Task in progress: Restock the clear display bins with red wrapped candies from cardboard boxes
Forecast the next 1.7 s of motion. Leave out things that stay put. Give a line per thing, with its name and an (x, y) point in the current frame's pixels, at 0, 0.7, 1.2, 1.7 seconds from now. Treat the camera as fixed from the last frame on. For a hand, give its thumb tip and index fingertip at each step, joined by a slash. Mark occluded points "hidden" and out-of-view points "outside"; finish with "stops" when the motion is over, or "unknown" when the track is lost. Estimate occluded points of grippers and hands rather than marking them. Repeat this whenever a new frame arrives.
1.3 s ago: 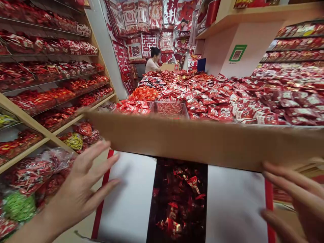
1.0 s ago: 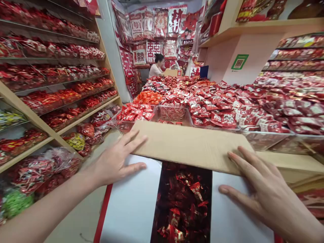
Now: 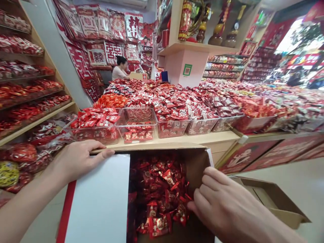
cardboard box of red candies: (144, 196) (141, 192) (156, 213) (149, 209)
left hand: (113, 151)/(107, 151) (112, 158)/(106, 152) outside outside/(74, 210)
right hand: (191, 200)/(201, 213) (205, 193)/(198, 183) (204, 192)/(203, 185) (199, 195)/(203, 179)

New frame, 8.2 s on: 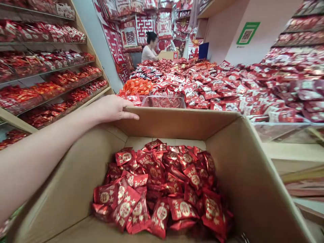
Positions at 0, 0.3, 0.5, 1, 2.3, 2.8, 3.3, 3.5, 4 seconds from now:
cardboard box of red candies: (162, 182) (162, 186) (160, 208) (158, 217) (169, 242) (165, 198) (162, 171) stops
left hand: (137, 119)/(132, 114) (138, 122)/(134, 113) (137, 142)/(132, 131) (139, 153)/(131, 145) outside (143, 205)/(151, 207) (148, 133)/(152, 119) (141, 127)/(149, 119) (144, 127)/(150, 122)

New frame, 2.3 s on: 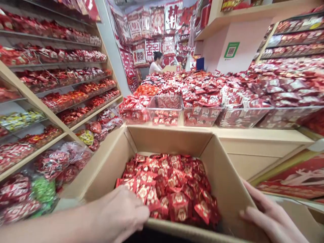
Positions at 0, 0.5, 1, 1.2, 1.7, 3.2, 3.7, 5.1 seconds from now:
cardboard box of red candies: (167, 186) (165, 162) (163, 145) stops
left hand: (141, 224)/(138, 229) (151, 142)/(156, 147) (155, 115)/(157, 107) (149, 111)/(155, 106) (151, 112)/(156, 108) (152, 112)/(157, 110) (152, 111)/(157, 110) (163, 110)/(164, 110)

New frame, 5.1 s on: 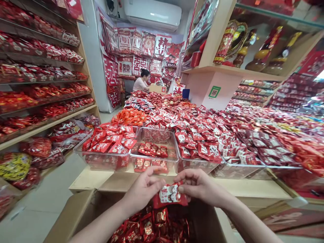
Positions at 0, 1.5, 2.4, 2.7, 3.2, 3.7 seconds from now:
handful of red and gold wrapped candies: hidden hidden hidden hidden (150, 137) (136, 137)
left hand: (165, 180)/(163, 170) (142, 172)/(142, 171) (144, 179)/(147, 177) (144, 179)/(146, 177) (135, 159)/(146, 164) (140, 137)/(142, 138)
right hand: (179, 188)/(177, 184) (179, 118)/(181, 118) (154, 158)/(152, 145) (156, 151)/(156, 148) (154, 139)/(152, 138) (158, 150)/(157, 149)

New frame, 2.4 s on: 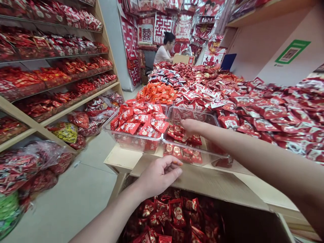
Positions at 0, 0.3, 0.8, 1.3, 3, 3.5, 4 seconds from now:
handful of red and gold wrapped candies: hidden hidden (186, 117) (171, 115) (174, 119) stops
left hand: (182, 171)/(183, 168) (181, 170)/(182, 167) (173, 147)/(185, 153) (178, 115)/(178, 118) (180, 121)/(180, 120) stops
right hand: (183, 141)/(180, 127) (185, 134)/(184, 130) (192, 119)/(187, 119) (189, 133)/(187, 132) (183, 128)/(183, 127) (174, 136)/(170, 132) (172, 137)/(168, 132)

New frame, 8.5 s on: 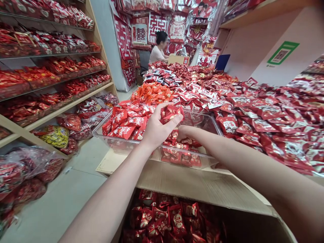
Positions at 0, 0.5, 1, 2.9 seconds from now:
left hand: (181, 117)/(174, 105) (182, 119)/(176, 107) (183, 120)/(177, 107) (184, 123)/(182, 109)

